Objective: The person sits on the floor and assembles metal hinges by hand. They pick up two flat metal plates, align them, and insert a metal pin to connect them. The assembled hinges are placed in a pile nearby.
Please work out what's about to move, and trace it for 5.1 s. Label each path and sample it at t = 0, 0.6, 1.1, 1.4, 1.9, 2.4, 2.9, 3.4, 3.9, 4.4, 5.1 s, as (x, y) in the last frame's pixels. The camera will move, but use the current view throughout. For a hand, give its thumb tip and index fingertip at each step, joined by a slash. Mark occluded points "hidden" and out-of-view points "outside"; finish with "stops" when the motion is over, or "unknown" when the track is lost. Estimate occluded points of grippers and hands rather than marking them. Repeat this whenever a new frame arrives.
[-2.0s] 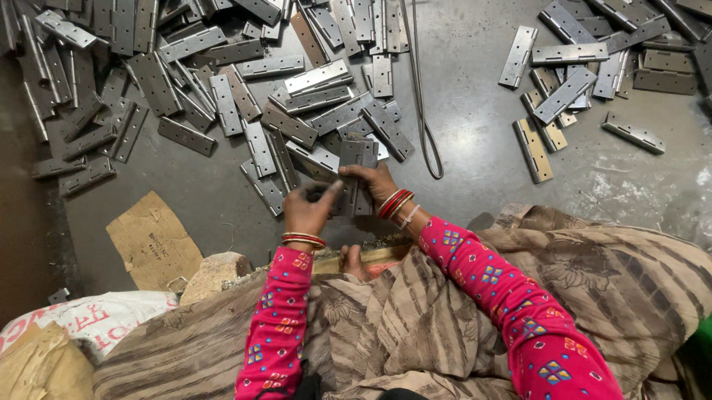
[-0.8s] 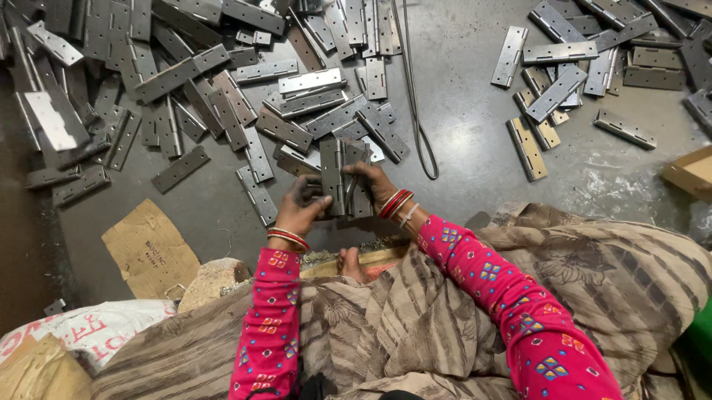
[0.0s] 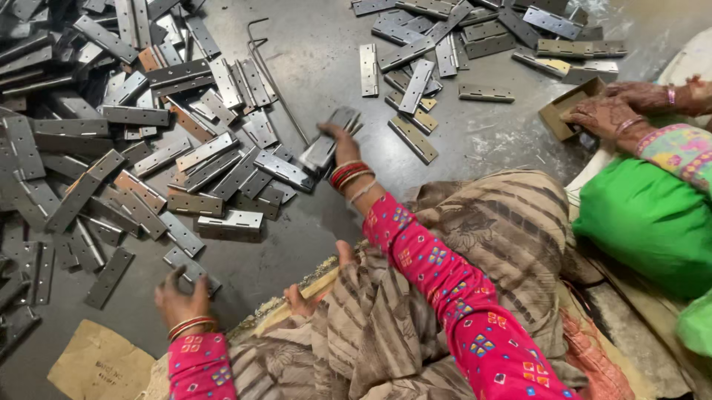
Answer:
steel hinge: (191, 270) (191, 270) (153, 263) (181, 268) (246, 252) (247, 257) hidden hidden hidden hidden hidden
stack of steel hinges: hidden hidden hidden (256, 223) (256, 242) (248, 248) (248, 245) (293, 224) (295, 227) (285, 235) (293, 240)
shiny steel hinge: (229, 224) (229, 224) (229, 224) (229, 224) (229, 224) (229, 224) (229, 224) (221, 229) (223, 238) (244, 244) hidden
brownish steel hinge: (195, 204) (195, 204) (195, 204) (195, 204) (195, 204) (195, 204) (195, 204) (195, 204) (195, 204) (195, 204) (173, 220)
left hand: (205, 276)/(179, 270) (209, 274)/(166, 278) (159, 269)/(140, 277) (188, 268)/(164, 267) (259, 270)/(242, 251) (255, 278)/(243, 245) (217, 266)/(214, 245) (215, 249)/(214, 228) (218, 245)/(222, 231) (240, 234)/(226, 227) (202, 231)/(158, 235)
right hand: (325, 127)/(322, 130) (332, 100)/(339, 94) (260, 205)/(263, 200) (245, 237)/(249, 222) (245, 252)/(247, 243) (247, 269)/(233, 245) (241, 250)/(240, 236) (274, 182)/(280, 196) (269, 192)/(284, 197) (265, 197)/(277, 200) (266, 208)/(278, 220)

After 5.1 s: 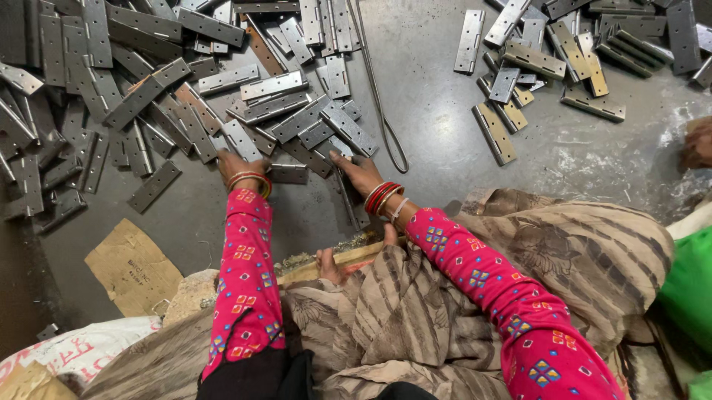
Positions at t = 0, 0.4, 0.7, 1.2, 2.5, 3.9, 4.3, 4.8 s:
stack of steel hinges: (352, 193) (354, 194) (349, 194) (346, 195) (351, 187) (370, 154) (385, 135) (378, 149)
brownish steel hinge: (243, 142) (260, 176) hidden hidden hidden hidden hidden hidden
dark steel hinge: (285, 173) (285, 173) (281, 181) (261, 186) hidden hidden hidden hidden
silver steel hinge: (226, 161) (226, 161) (226, 161) (226, 161) (226, 163) (212, 127) stops
left hand: (266, 161)/(226, 153) (254, 190)/(246, 178) (273, 187)/(272, 161) (270, 185)/(252, 173) (245, 185)/(208, 183) (325, 157)/(319, 145) (352, 175)/(335, 165) (368, 127)/(362, 122)
right hand: (335, 155)/(341, 169) (330, 157)/(338, 170) (332, 155)/(338, 163) (330, 155)/(341, 161) (330, 167)/(343, 161) (366, 131)/(368, 132) (391, 99)/(392, 111) (398, 99)/(371, 125)

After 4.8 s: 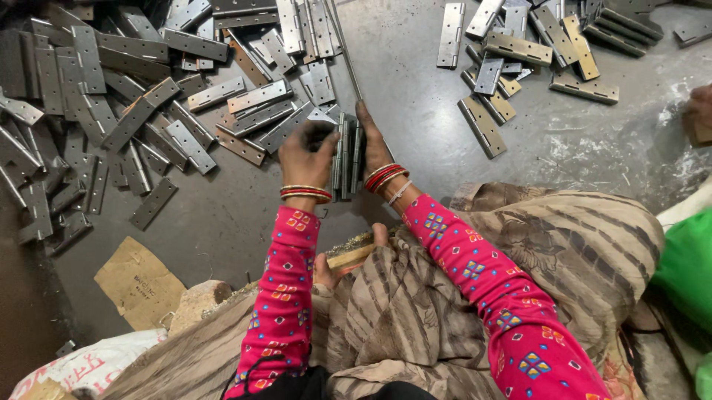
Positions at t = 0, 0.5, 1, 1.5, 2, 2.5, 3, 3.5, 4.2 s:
stack of steel hinges: (347, 156) (374, 134) (372, 135) (368, 135) (365, 141) (364, 145) (355, 155) (346, 147) outside
small bunch of steel hinges: hidden hidden (318, 127) (291, 124) (302, 143) (287, 169) (278, 167) (337, 149) hidden
left hand: (333, 135)/(328, 130) (339, 142)/(344, 130) (309, 141)/(312, 123) (288, 148)/(278, 128) (306, 162)/(284, 138) (300, 167)/(293, 160) (285, 168)/(269, 155) (357, 165)/(343, 149) (279, 199)/(275, 186)
right hand: (360, 104)/(339, 132) (378, 95)/(379, 108) (376, 93)/(377, 108) (370, 96)/(372, 108) (365, 101)/(368, 114) (359, 107)/(363, 119) (347, 115)/(351, 123) (358, 109)/(342, 131) outside

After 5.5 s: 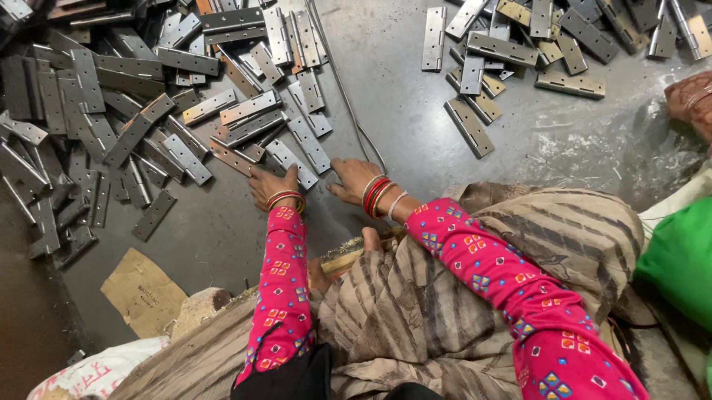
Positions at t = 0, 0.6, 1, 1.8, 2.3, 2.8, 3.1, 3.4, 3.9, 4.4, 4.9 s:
silver steel hinge: (290, 164) (285, 167) (281, 170) (309, 194) (296, 186) (309, 202) (328, 151) (486, 7) hidden hidden hidden
stack of steel hinges: hidden hidden hidden hidden hidden hidden hidden hidden (238, 154) (233, 152) (242, 185)
left hand: (296, 167)/(254, 169) (302, 186)/(260, 164) (280, 179)/(274, 171) (280, 181)/(281, 182) (297, 186)/(293, 183) (282, 176)/(280, 176) (285, 176)/(283, 173) (279, 190)/(280, 186) (265, 171)/(255, 167) (262, 174)/(223, 158) (218, 188)/(208, 192)
right hand: (329, 186)/(338, 168) (331, 190)/(337, 172) (332, 191)/(338, 173) (308, 186)/(311, 168) (307, 193)/(306, 181) (305, 201)/(301, 185) (332, 145)/(335, 134) (450, 36)/(481, 13) (325, 141)/(328, 129) (327, 162)/(331, 148) (325, 166)/(329, 151)

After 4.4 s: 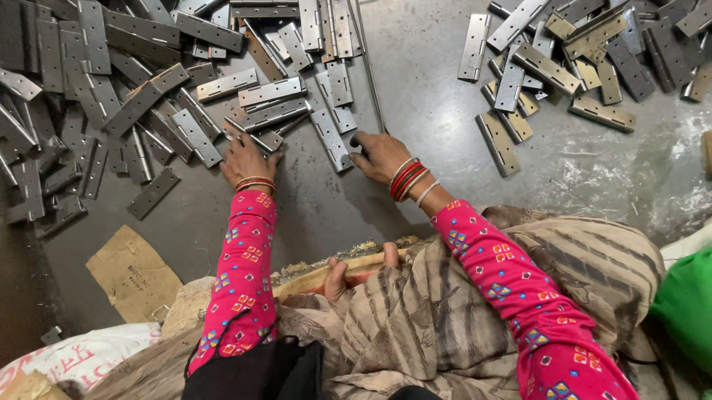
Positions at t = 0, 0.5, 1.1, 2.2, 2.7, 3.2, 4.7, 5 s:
stack of steel hinges: (254, 133) (263, 167) (316, 171) (368, 104) (368, 109) (364, 111) (354, 122) (363, 111)
small bunch of steel hinges: (275, 107) (275, 107) (275, 107) (292, 95) (303, 124) (298, 132) (314, 124) (314, 124)
left hand: (279, 159)/(242, 138) (239, 167)/(228, 170) (294, 169)/(295, 177) (284, 106)/(275, 72) (300, 151)/(293, 132) (297, 152)/(267, 133) (340, 148)/(330, 139) (330, 143)/(327, 142)
right hand: (351, 155)/(356, 142) (349, 159)/(354, 145) (327, 201)/(329, 156) (361, 128)/(376, 119) (361, 135)/(375, 128) (360, 138)/(373, 130) (354, 132)/(362, 125) (359, 132)/(365, 118)

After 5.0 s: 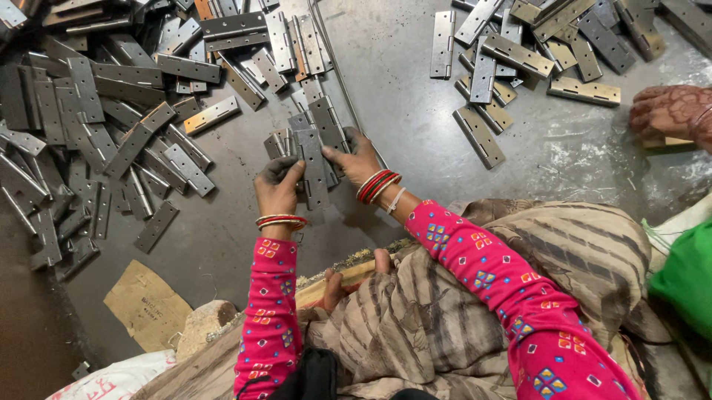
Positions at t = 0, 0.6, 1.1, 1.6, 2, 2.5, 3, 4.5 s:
stack of steel hinges: (327, 128) (301, 153) (313, 160) (356, 131) (359, 128) (359, 127) (358, 124) (326, 159)
small bunch of steel hinges: (280, 146) (280, 146) (280, 146) (282, 147) (276, 148) (311, 148) (296, 157) (297, 171)
left hand: (300, 163)/(298, 161) (287, 161)/(295, 157) (290, 150)/(307, 149) (297, 160)/(273, 151) (277, 164)/(263, 156) (331, 160)/(291, 148) (315, 160)/(295, 160) (318, 179)/(307, 175)
right hand: (325, 148)/(332, 133) (312, 157)/(323, 154) (306, 173)/(327, 139) (339, 126)/(346, 118) (343, 124)/(350, 119) (345, 123)/(352, 118) (344, 123)/(354, 118) (319, 162)/(322, 140)

